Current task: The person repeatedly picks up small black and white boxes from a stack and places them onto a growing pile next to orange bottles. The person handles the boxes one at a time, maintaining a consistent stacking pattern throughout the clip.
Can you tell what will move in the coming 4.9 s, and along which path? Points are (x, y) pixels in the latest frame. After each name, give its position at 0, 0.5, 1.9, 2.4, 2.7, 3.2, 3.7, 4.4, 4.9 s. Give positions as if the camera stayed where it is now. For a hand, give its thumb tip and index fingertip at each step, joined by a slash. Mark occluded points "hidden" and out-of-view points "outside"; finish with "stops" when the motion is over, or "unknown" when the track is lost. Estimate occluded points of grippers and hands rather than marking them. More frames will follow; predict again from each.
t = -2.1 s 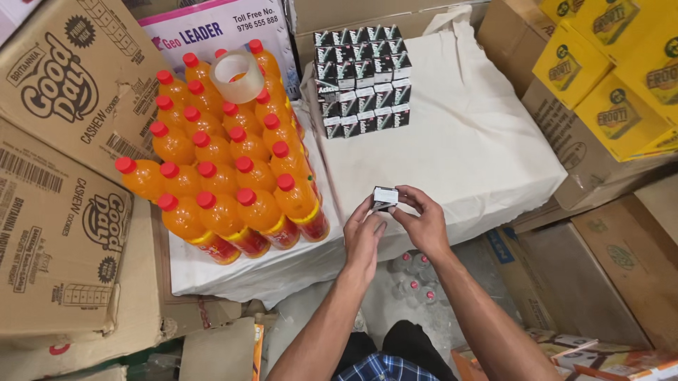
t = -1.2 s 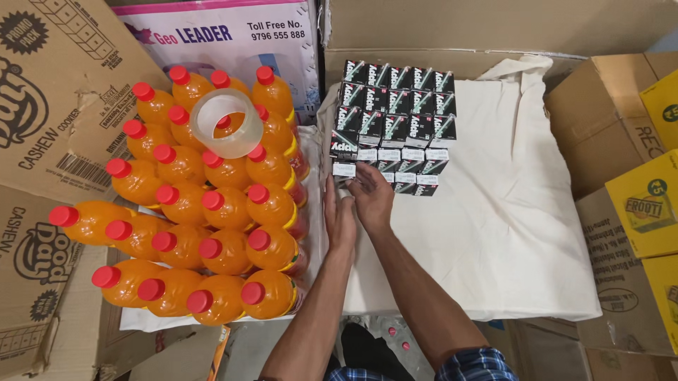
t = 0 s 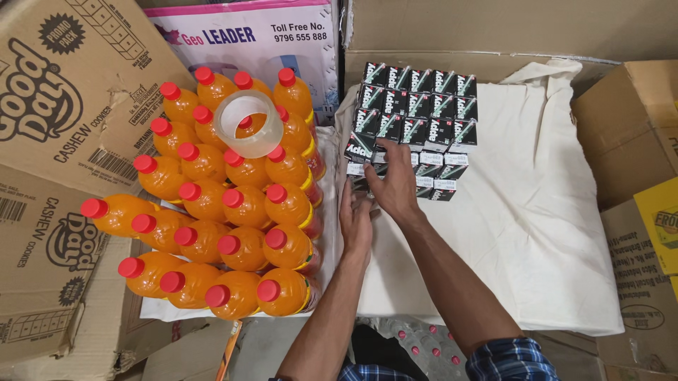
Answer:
left hand: (371, 201)/(347, 177) (373, 207)/(348, 177) (370, 202)/(356, 179) (403, 254)/(408, 208) (410, 349)/(454, 303) outside outside unknown
right hand: (367, 167)/(378, 139) (361, 170)/(375, 143) (376, 178)/(382, 155) (429, 244)/(446, 205) (485, 374)/(517, 329) outside unknown

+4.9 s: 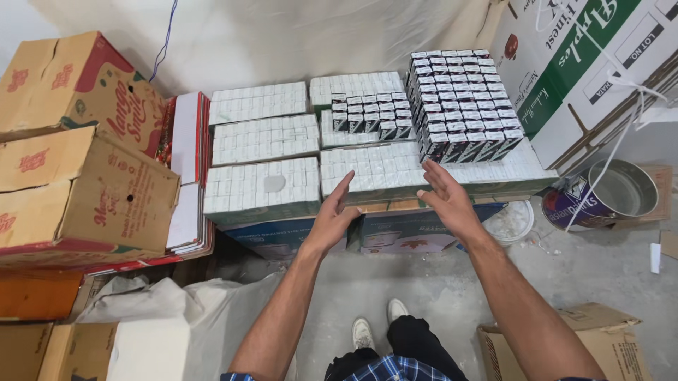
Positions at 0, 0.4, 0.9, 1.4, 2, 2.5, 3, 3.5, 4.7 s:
small black and white Appy carton: (388, 129) (388, 129) (387, 133) (386, 127) (311, 131) (209, 355) outside outside hidden
left hand: (359, 212)/(354, 172) (374, 172)/(367, 148) (387, 146)/(375, 132) (387, 145)/(376, 131) (331, 156)/(299, 138) (258, 371)/(199, 372) outside outside unknown
right hand: (419, 196)/(428, 159) (400, 150)/(405, 125) (397, 137)/(391, 126) (393, 129)/(387, 117) (321, 133)/(310, 118) (228, 344)/(194, 336) outside unknown

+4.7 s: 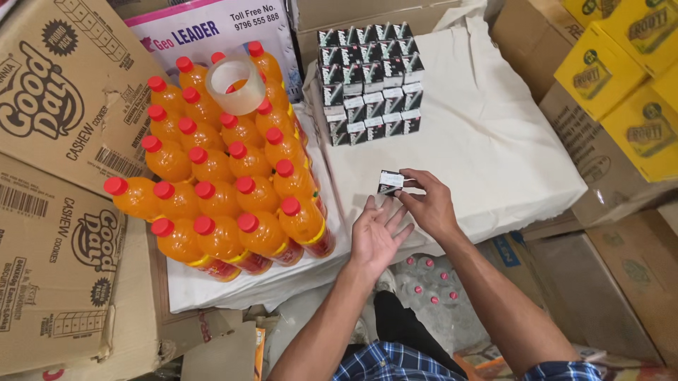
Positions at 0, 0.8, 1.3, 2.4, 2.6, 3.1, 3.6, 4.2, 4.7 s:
small black and white Appy carton: (390, 183) (355, 121) stops
left hand: (382, 210)/(369, 193) (348, 135)/(337, 135) (355, 134)/(344, 130) (496, 377)/(550, 332) outside unknown
right hand: (400, 195)/(401, 171) (366, 121)/(362, 108) (372, 121)/(370, 106) outside outside unknown

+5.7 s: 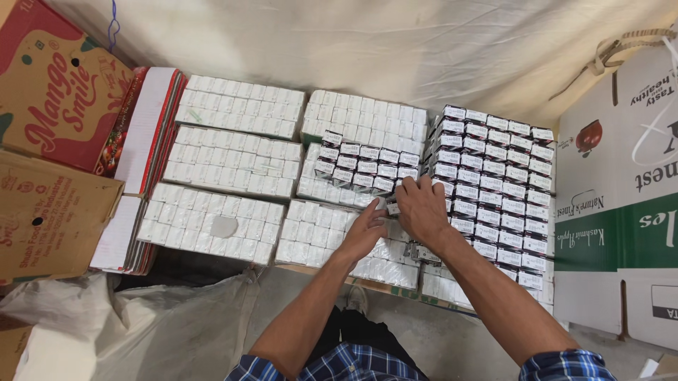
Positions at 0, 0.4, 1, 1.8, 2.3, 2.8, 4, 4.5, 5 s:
small black and white Appy carton: (395, 210) (378, 204) (212, 292) outside outside outside hidden hidden hidden
left hand: (384, 235)/(377, 199) (364, 234)/(364, 202) (219, 302)/(193, 279) outside outside outside outside outside outside
right hand: (408, 211)/(404, 199) (382, 211)/(381, 190) (216, 294)/(205, 268) outside outside outside outside outside outside

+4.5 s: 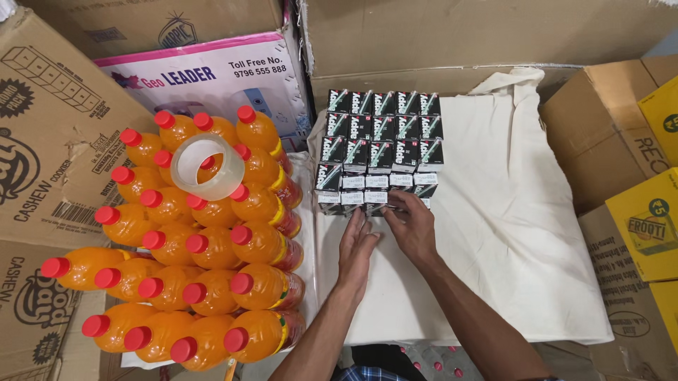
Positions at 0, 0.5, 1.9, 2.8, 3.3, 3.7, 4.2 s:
left hand: (378, 236)/(356, 208) (379, 261)/(377, 225) outside unknown
right hand: (384, 210)/(391, 193) (418, 241)/(424, 220) outside unknown

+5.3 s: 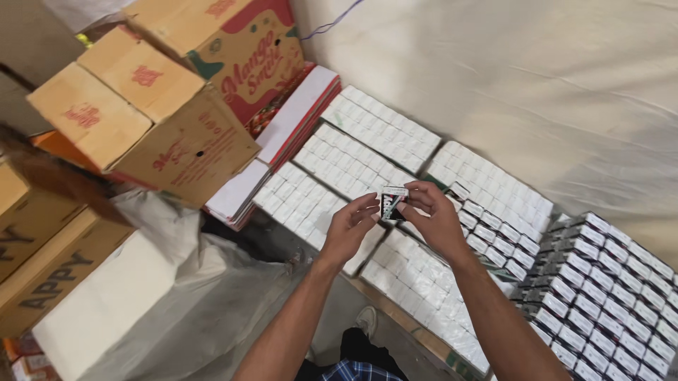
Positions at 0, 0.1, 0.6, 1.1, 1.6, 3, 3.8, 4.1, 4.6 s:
small black and white Appy carton: (393, 204) (366, 204) (147, 329) outside outside outside outside outside hidden
left hand: (376, 219)/(375, 193) (356, 223)/(347, 193) (153, 346)/(138, 317) outside outside outside outside outside outside
right hand: (400, 207)/(405, 185) (374, 208)/(377, 186) (166, 357)/(150, 298) outside outside outside outside outside unknown

